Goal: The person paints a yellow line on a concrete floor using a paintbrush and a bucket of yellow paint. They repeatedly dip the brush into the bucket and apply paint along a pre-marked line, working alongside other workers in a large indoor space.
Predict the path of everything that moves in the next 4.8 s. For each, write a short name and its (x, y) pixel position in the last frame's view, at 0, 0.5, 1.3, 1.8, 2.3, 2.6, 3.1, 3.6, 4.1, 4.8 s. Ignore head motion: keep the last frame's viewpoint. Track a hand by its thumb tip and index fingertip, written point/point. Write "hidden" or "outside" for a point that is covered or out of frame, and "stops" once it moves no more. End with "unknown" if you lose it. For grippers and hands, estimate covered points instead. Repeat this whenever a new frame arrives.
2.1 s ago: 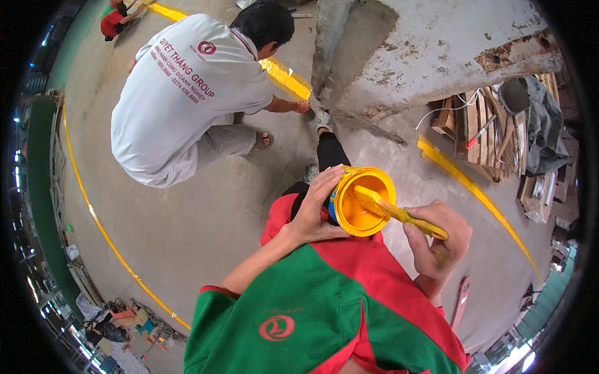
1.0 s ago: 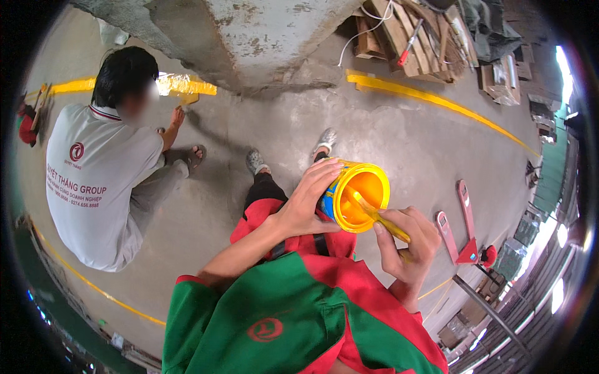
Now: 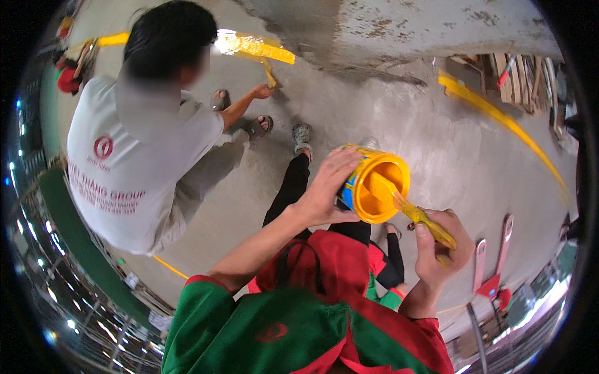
yellow and blue paint bucket: (376, 186) (354, 132) (331, 100) (321, 99) (291, 89) (275, 96) stops
yellow paintbrush: (412, 211) (386, 140) (345, 110) (350, 104) (326, 79) (308, 65) (298, 63) (298, 62) (294, 62) (301, 64)
left hand: (364, 213)/(360, 162) (344, 152)/(344, 113) (327, 113)/(327, 90) (319, 113)/(313, 89) (296, 101)/(278, 85) (284, 110)/(259, 96) stops
right hand: (416, 224)/(426, 212) (390, 148)/(398, 141) (351, 122)/(351, 118) (361, 105)/(362, 103) (338, 83)/(337, 80) (312, 68)/(316, 65) (301, 66)/(305, 62) (298, 61)/(301, 58) (296, 64)/(296, 60) (302, 63)/(305, 60)

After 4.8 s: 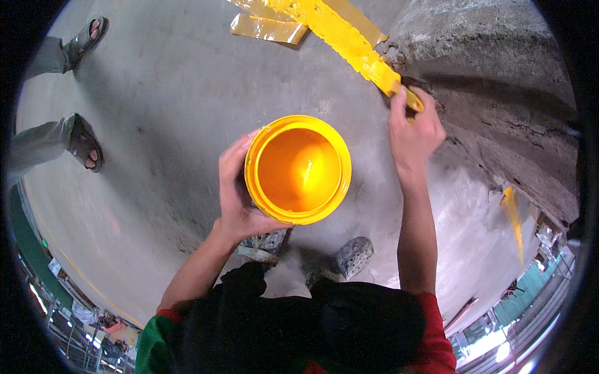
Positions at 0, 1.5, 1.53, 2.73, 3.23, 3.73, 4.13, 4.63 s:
yellow and blue paint bucket: (298, 169) (314, 177) (317, 177) (331, 170) (510, 317) hidden hidden hidden
yellow paintbrush: (395, 87) (414, 145) (425, 151) hidden hidden hidden hidden hidden
left hand: (303, 213)/(249, 145) (315, 216)/(275, 151) (316, 216)/(280, 151) (319, 198)/(339, 150) (453, 360)/(553, 290) unknown
right hand: (402, 88)/(413, 86) (415, 157)/(430, 154) (426, 170)/(441, 169) (382, 235)/(388, 223) unknown

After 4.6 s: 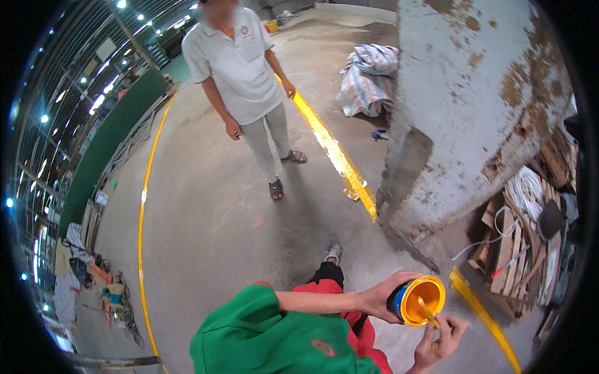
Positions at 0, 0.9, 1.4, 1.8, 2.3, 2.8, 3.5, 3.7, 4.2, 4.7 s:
yellow and blue paint bucket: (418, 301) (344, 210) (354, 228) (349, 229) (351, 229) (357, 223) (343, 217) (339, 219) stops
yellow paintbrush: (428, 313) (354, 201) (357, 221) (352, 225) (356, 228) (365, 232) (368, 223) (367, 223) (366, 227) (368, 234)
left hand: (401, 321)/(419, 274) (331, 219)/(343, 196) (347, 235)/(355, 217) (342, 236)/(350, 218) (344, 236)/(352, 219) (351, 233)/(356, 214) (339, 228)/(339, 207) stops
right hand: (432, 324)/(438, 316) (351, 202)/(356, 204) (353, 223)/(357, 221) (349, 231)/(353, 224) (357, 231)/(361, 229) (372, 236)/(372, 235) (368, 228)/(371, 227) (366, 227)/(369, 226) (363, 233)/(366, 230) (368, 237)/(370, 236)

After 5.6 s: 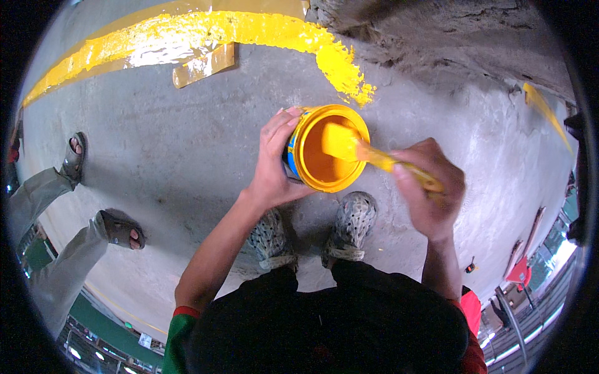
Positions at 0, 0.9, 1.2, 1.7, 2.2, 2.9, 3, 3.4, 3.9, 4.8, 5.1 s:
yellow and blue paint bucket: (328, 149) (311, 121) (293, 142) (294, 157) (294, 159) (301, 144) (307, 143) (320, 141) (319, 140) (305, 156) (318, 153)
yellow paintbrush: (376, 157) (408, 113) (358, 79) (387, 86) (419, 96) (411, 99) (392, 96) (388, 86) (389, 87) (398, 95) (413, 86)
left hand: (327, 178)/(298, 119) (322, 160)/(272, 102) (310, 178)/(246, 128) (312, 192)/(249, 142) (311, 196)/(243, 140) (311, 189)/(255, 122) (315, 186)/(262, 121) (330, 183)/(276, 119) (333, 181)/(279, 121) (326, 197)/(259, 143) (333, 195)/(273, 138)
right hand: (393, 172)/(396, 156) (442, 135)/(433, 126) (376, 91)/(378, 84) (404, 94)/(407, 91) (431, 99)/(431, 97) (412, 113)/(417, 101) (401, 121)/(402, 106) (401, 128)/(402, 112) (402, 130)/(402, 116) (399, 103)/(402, 98) (423, 87)/(423, 85)

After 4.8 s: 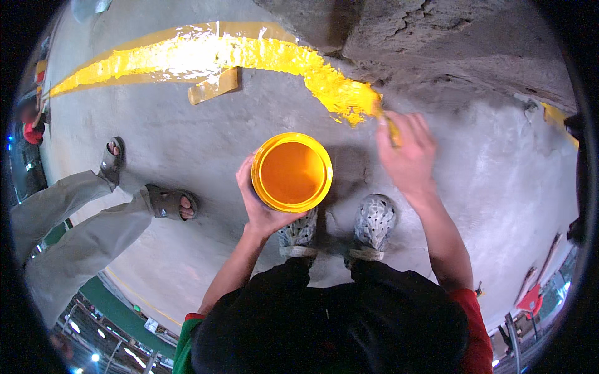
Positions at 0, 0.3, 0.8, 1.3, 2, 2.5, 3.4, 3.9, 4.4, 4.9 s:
yellow and blue paint bucket: (291, 172) (304, 170) (311, 165) (331, 155) (342, 142) (322, 151) (319, 154) (320, 154) (319, 155) (316, 154)
yellow paintbrush: (382, 116) (402, 106) (400, 106) (449, 126) (417, 141) (431, 113) (421, 115) (417, 114) (443, 113) (441, 114)
left hand: (309, 209)/(251, 159) (317, 208)/(262, 155) (322, 203)/(272, 147) (334, 190)/(298, 132) (339, 176)/(318, 118) (331, 187)/(287, 131) (327, 186)/(283, 134) (327, 187)/(285, 134) (331, 193)/(285, 134) (327, 191)/(279, 134)
right hand: (382, 124)/(387, 119) (412, 107)/(414, 104) (420, 109)/(420, 103) (473, 135)/(469, 131) (450, 148)/(441, 142) (438, 117)/(437, 112) (435, 124)/(436, 118) (441, 117)/(439, 110) (449, 116)/(450, 110) (451, 118)/(453, 112)

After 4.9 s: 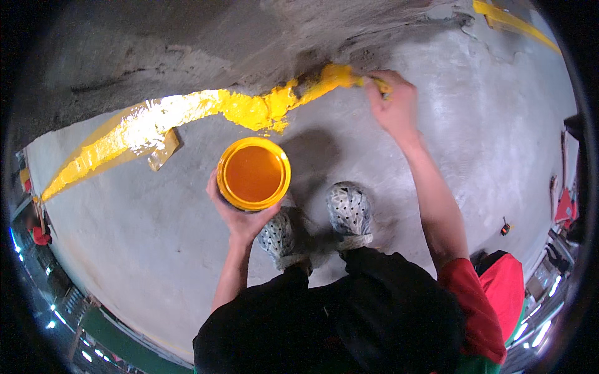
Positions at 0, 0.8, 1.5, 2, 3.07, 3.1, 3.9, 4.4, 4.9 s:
yellow paintbrush: (357, 79) (415, 52) (475, 51) (439, 64) (340, 90) (329, 98) (387, 62) (384, 65) (418, 54)
left hand: (280, 201)/(216, 171) (280, 197)/(216, 168) (277, 200)/(215, 171) (277, 203)/(213, 176) (280, 202)/(216, 173) (280, 201)/(217, 173) (289, 204)/(225, 168) (289, 200)/(227, 165) (281, 203)/(218, 170)
right hand: (369, 78)/(370, 71) (431, 54)/(431, 49) (487, 57)/(486, 56) (458, 73)/(455, 70) (362, 88)/(364, 79) (357, 93)/(358, 83) (400, 74)/(402, 67) (397, 71)/(396, 66) (435, 63)/(434, 61)

